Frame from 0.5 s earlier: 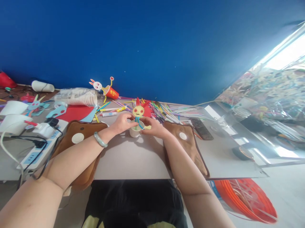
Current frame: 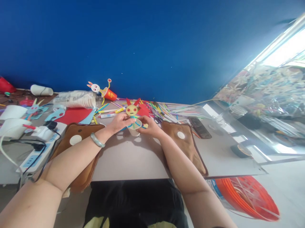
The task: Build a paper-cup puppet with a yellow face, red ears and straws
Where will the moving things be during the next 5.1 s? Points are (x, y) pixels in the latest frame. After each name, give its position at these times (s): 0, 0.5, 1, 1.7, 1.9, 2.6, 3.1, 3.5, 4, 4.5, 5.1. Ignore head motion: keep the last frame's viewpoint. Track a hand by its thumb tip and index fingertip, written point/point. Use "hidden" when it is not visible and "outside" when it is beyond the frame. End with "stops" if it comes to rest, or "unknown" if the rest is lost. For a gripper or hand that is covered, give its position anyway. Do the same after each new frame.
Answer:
left hand: (136, 121)/(136, 121) (132, 123)/(136, 119) (132, 122)/(133, 119) (125, 113)/(128, 116) (119, 108)/(120, 111) (134, 123)/(133, 121) stops
right hand: (137, 130)/(137, 121) (138, 130)/(136, 122) (143, 126)/(142, 123) (142, 130)/(142, 122) (142, 130)/(143, 124) (142, 129)/(142, 129) (142, 127)/(141, 127) (141, 127)/(141, 126) stops

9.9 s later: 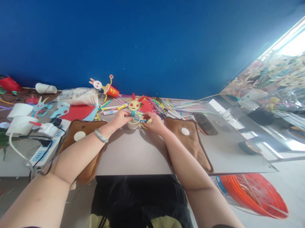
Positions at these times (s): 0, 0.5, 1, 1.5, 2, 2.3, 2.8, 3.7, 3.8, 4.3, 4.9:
paper-cup puppet with yellow face, red ears and straws: (133, 115) (133, 114) (132, 114) (132, 114) (133, 114) (134, 115) (134, 114) (133, 113) (133, 113) (136, 116) (140, 119)
left hand: (135, 118)/(135, 117) (135, 118)/(134, 118) (129, 113)/(124, 117) (134, 117)/(131, 119) (136, 116)/(133, 119) (138, 117)/(137, 119) (138, 117)/(138, 117) (137, 114)/(137, 115) (137, 114)/(137, 115) (140, 119)/(138, 122) (142, 124)/(141, 125)
right hand: (145, 123)/(142, 117) (143, 123)/(142, 117) (145, 123)/(143, 117) (143, 122)/(142, 117) (139, 124)/(140, 115) (137, 124)/(139, 115) (137, 124)/(138, 115) (136, 123)/(136, 118) (136, 123)/(136, 117) (138, 118)/(139, 117) (139, 118)/(141, 119)

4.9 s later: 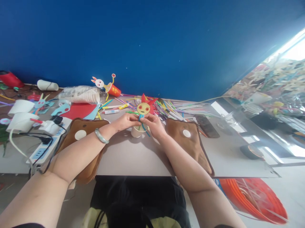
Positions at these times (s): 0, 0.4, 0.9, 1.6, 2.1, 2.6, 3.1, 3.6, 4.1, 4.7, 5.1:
paper-cup puppet with yellow face, red ears and straws: (141, 120) (142, 119) (141, 119) (133, 111) (134, 111) (135, 112) (137, 115) stops
roll of clear tape: (138, 101) (138, 101) (138, 101) hidden hidden (170, 96) (149, 117) (148, 113) (152, 114) (148, 120) (147, 119)
left hand: (143, 124)/(142, 126) (142, 124)/(143, 126) (145, 123)/(142, 126) (138, 113)/(136, 116) (138, 113)/(136, 116) (139, 115)/(138, 119) (141, 120)/(141, 120) (142, 119)/(143, 121) (140, 119)/(143, 121) (141, 122)/(141, 124) (140, 121)/(140, 124)
right hand: (140, 118)/(142, 120) (141, 118)/(144, 119) (141, 117)/(144, 118) (154, 105)/(154, 103) (137, 101)/(138, 100) (172, 90)/(168, 94) (152, 115)/(149, 118) (151, 115)/(146, 116) (155, 117)/(151, 118) (151, 122)/(148, 125) (151, 122)/(147, 123)

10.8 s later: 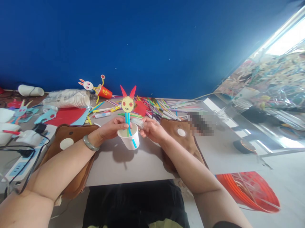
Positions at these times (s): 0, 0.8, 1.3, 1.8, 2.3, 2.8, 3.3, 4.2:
paper-cup puppet with yellow face, red ears and straws: (128, 121) (129, 123) (129, 123) (128, 124) stops
roll of clear tape: (138, 122) (137, 123) (138, 123) (139, 123) (139, 125) (140, 128) (139, 126) (139, 126)
left hand: (129, 125)/(132, 128) (131, 127)/(134, 129) (130, 128)/(133, 129) (130, 128)/(131, 131) (128, 131)/(129, 134) (129, 133)/(130, 136) (129, 132)/(130, 134) (129, 131)/(130, 134)
right hand: (142, 124)/(141, 121) (140, 122)/(141, 124) (139, 128)/(142, 122) (142, 128)/(142, 122) (145, 130)/(145, 124) (143, 130)/(145, 127) stops

